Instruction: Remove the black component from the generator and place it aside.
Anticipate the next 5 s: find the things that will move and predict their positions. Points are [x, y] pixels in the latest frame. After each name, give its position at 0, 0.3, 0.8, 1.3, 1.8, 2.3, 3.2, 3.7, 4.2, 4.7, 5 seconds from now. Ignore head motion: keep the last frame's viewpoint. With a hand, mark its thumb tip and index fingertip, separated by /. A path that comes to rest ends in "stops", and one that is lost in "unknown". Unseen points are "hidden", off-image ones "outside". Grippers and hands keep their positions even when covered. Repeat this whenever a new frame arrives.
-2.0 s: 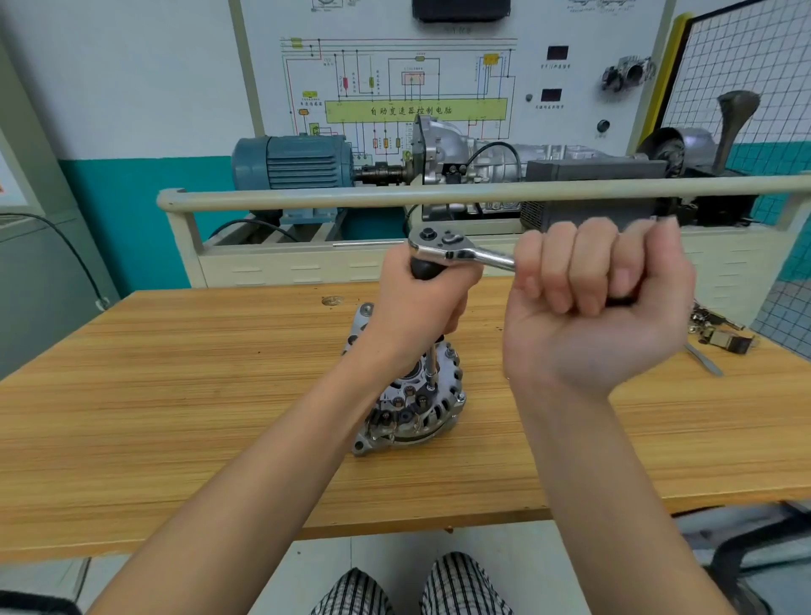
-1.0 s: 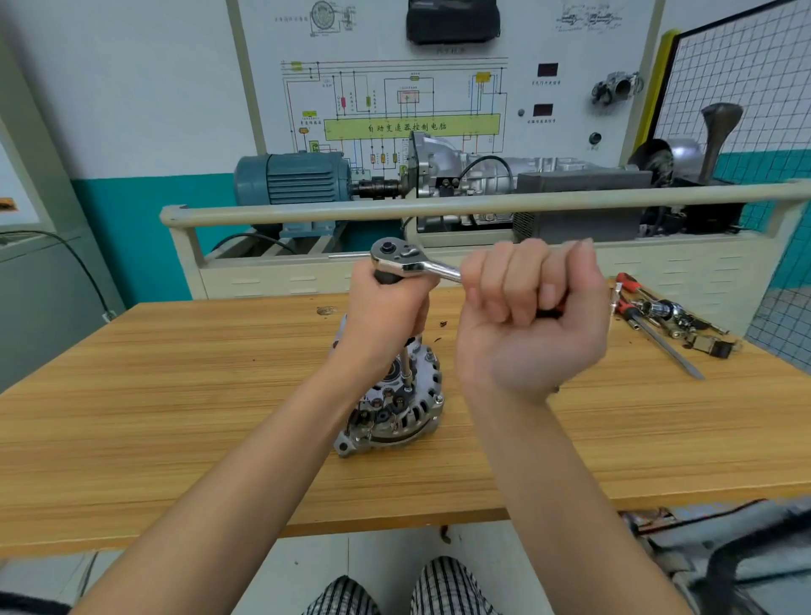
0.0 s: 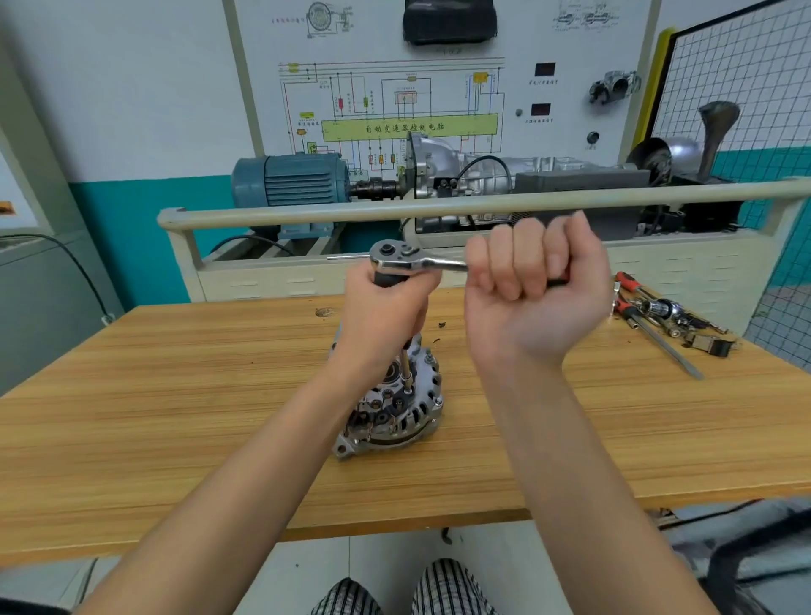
red-handled ratchet wrench with extension: [418, 260] [426, 243] [410, 264] [417, 246] [410, 249] [406, 245] [419, 245] [434, 249] [414, 250] [416, 239] [413, 248]
left hand: [437, 282]/[413, 303] [471, 291]/[428, 309] [416, 280]/[406, 292] [456, 295]/[404, 305] [433, 283]/[412, 300] [430, 273]/[401, 288] [445, 271]/[413, 290] [479, 310]/[462, 311] [420, 269]/[411, 278] [466, 285]/[413, 294] [418, 269]/[409, 274]
right hand: [548, 213]/[555, 278] [479, 177]/[512, 212] [517, 254]/[524, 318] [478, 169]/[508, 210] [527, 186]/[536, 240] [529, 198]/[526, 258] [544, 202]/[546, 263] [489, 177]/[522, 214] [521, 238]/[515, 298] [486, 171]/[513, 214] [516, 242]/[513, 307]

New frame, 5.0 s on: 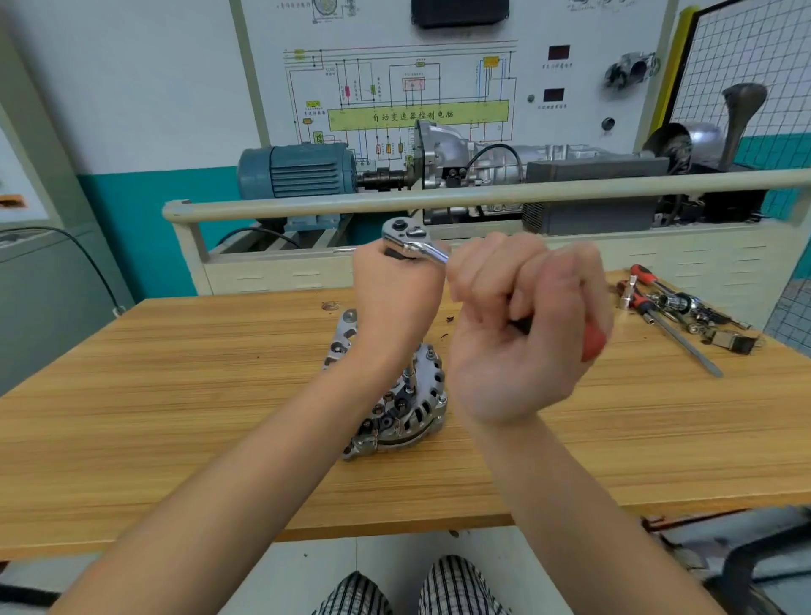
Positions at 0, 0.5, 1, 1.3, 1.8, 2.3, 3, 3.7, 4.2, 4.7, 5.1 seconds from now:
red-handled ratchet wrench with extension: [419, 243] [435, 235] [419, 239] [422, 240] [415, 239] [423, 232] [435, 236] [434, 235] [424, 244] [436, 240] [426, 242]
left hand: [426, 265]/[416, 271] [483, 284]/[429, 296] [442, 268]/[423, 286] [477, 291]/[417, 299] [440, 266]/[416, 275] [447, 258]/[420, 278] [475, 284]/[426, 294] [493, 292]/[437, 305] [449, 272]/[425, 288] [461, 277]/[430, 298] [452, 279]/[427, 291]
right hand: [534, 238]/[529, 311] [501, 162]/[532, 206] [552, 182]/[560, 254] [469, 159]/[509, 191] [548, 193]/[549, 269] [545, 177]/[554, 232] [525, 169]/[550, 214] [498, 161]/[528, 204] [570, 189]/[571, 260] [549, 180]/[564, 232] [568, 186]/[575, 256]

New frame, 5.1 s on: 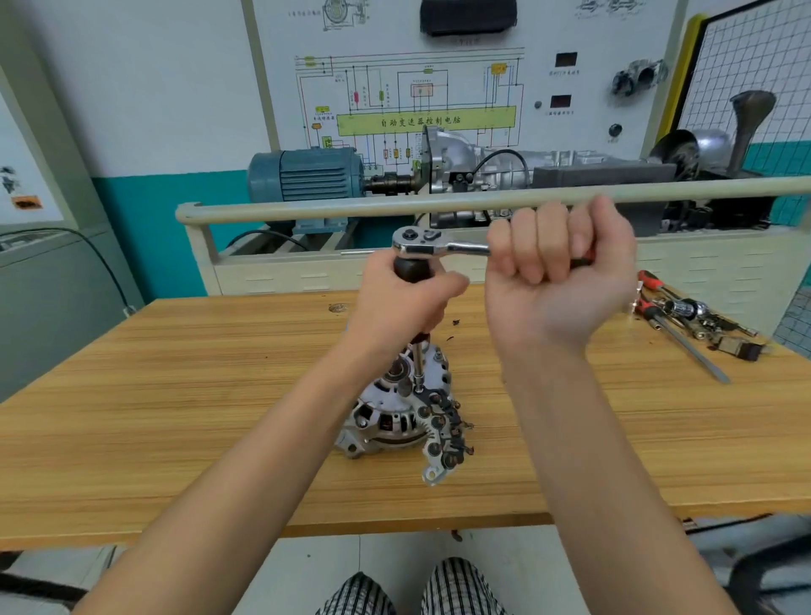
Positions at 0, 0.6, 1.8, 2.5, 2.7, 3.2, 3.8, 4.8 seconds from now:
red-handled ratchet wrench with extension: [435, 245] [424, 246] [449, 254] [426, 241] [436, 236] [442, 237] [447, 242] [429, 237]
left hand: [459, 281]/[435, 292] [432, 266]/[417, 280] [456, 256]/[441, 290] [443, 243]/[424, 281] [441, 252]/[424, 281] [480, 279]/[440, 287] [481, 288]/[462, 304] [463, 275]/[436, 288]
right hand: [573, 191]/[580, 258] [538, 237]/[536, 300] [543, 225]/[526, 273] [502, 218]/[501, 262] [531, 188]/[534, 238] [526, 161]/[543, 207] [502, 167]/[534, 204] [498, 161]/[523, 205]

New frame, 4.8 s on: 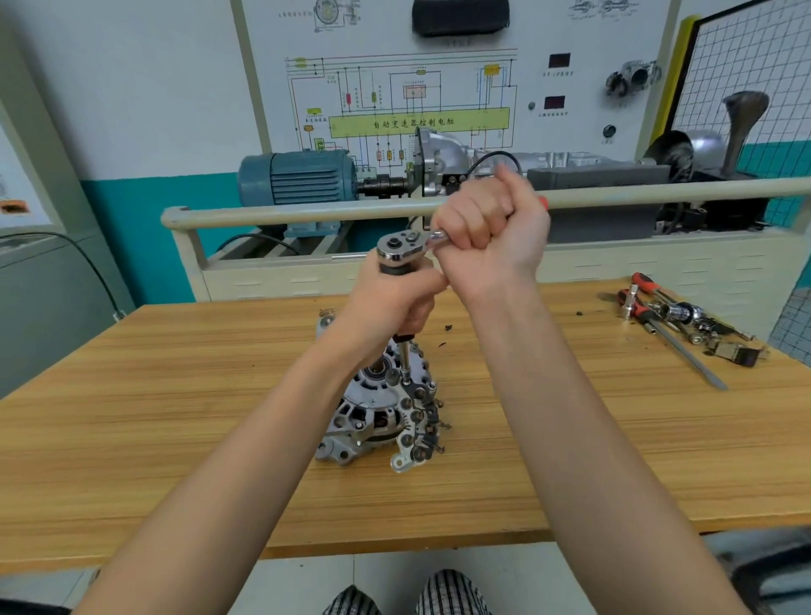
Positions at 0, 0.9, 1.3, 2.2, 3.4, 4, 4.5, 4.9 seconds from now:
red-handled ratchet wrench with extension: [411, 246] [416, 258] [431, 258] [426, 261] [424, 253] [432, 261] [428, 249] [432, 250]
left hand: [448, 285]/[418, 301] [431, 272]/[413, 284] [479, 311]/[443, 326] [470, 313]/[424, 316] [448, 290]/[425, 303] [440, 275]/[421, 288] [459, 298]/[424, 303] [457, 293]/[431, 302]
right hand: [484, 165]/[509, 212] [524, 206]/[523, 273] [457, 170]/[498, 201] [471, 169]/[509, 210] [516, 183]/[536, 239] [544, 217]/[538, 288] [504, 176]/[533, 220] [533, 191]/[546, 248]

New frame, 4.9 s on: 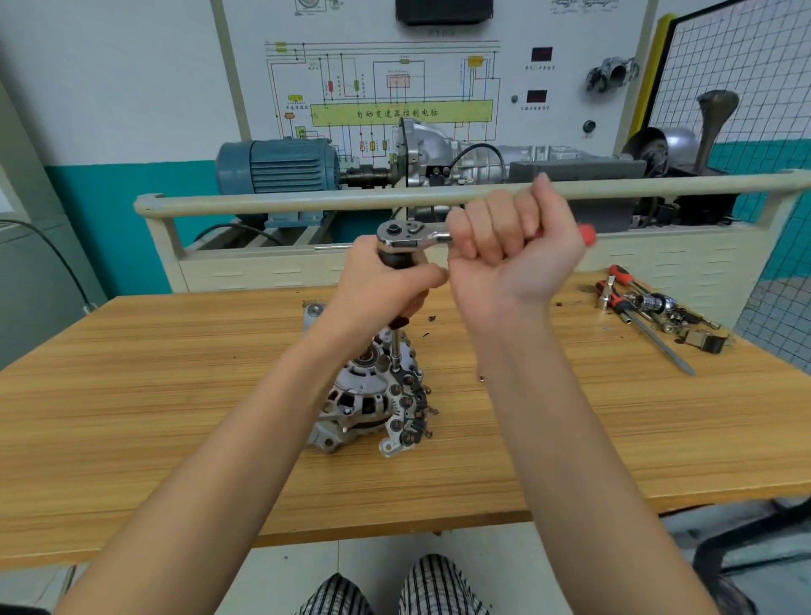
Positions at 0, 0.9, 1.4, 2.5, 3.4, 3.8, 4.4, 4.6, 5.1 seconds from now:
red-handled ratchet wrench with extension: [417, 236] [413, 244] [408, 253] [416, 235] [394, 183] [358, 150] [340, 218] [375, 267] [393, 290]
curved black and silver rectifier assembly: [407, 407] [407, 407] [407, 407] [407, 407] [413, 384] [419, 356] [440, 309] [445, 303] [439, 302]
left hand: [441, 280]/[417, 288] [460, 306]/[420, 310] [422, 268]/[401, 280] [413, 247]/[399, 256] [400, 203]/[381, 216] [371, 166]/[362, 172] [369, 230]/[348, 230] [412, 262]/[403, 257] [438, 281]/[422, 286]
right hand: [516, 178]/[529, 234] [450, 159]/[492, 196] [522, 198]/[520, 268] [403, 355]/[409, 330] [391, 358]/[405, 344] [405, 331]/[413, 315] [431, 291]/[441, 269] [434, 284]/[447, 260] [422, 293]/[433, 272]

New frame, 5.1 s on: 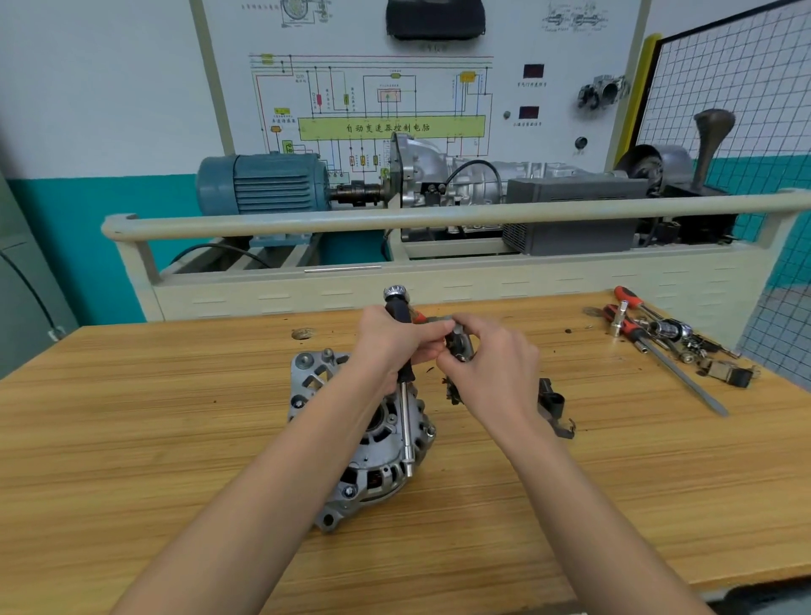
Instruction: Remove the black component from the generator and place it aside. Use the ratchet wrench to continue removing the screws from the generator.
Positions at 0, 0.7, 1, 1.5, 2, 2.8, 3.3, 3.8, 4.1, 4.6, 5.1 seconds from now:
red-handled ratchet wrench with extension: [400, 332] [422, 326] [501, 325] [488, 354] [488, 360] [474, 349] [363, 236] [277, 243] [268, 244] [271, 236] [263, 217]
curved black and silver rectifier assembly: [459, 351] [535, 357] [586, 387] [571, 404] [579, 404] stops
small metal screw: hidden [470, 310] [548, 316] [526, 357] [522, 369] hidden hidden hidden hidden hidden hidden
left hand: [454, 323]/[433, 327] [468, 311]/[454, 312] [546, 316]/[522, 313] [524, 358]/[499, 341] [526, 365]/[498, 350] [495, 329]/[492, 331] [395, 225]/[374, 250] [305, 251]/[280, 281] [296, 254]/[273, 283] [297, 243]/[269, 274] [290, 221]/[269, 253]
right hand: [435, 337]/[447, 311] [523, 334]/[535, 324] [582, 365]/[589, 363] [574, 380]/[568, 377] [520, 366]/[519, 359] [503, 391]/[503, 392] [371, 321]/[364, 327] [341, 331]/[320, 334] [376, 327]/[351, 322] [403, 340]/[387, 332] [426, 344]/[404, 336]

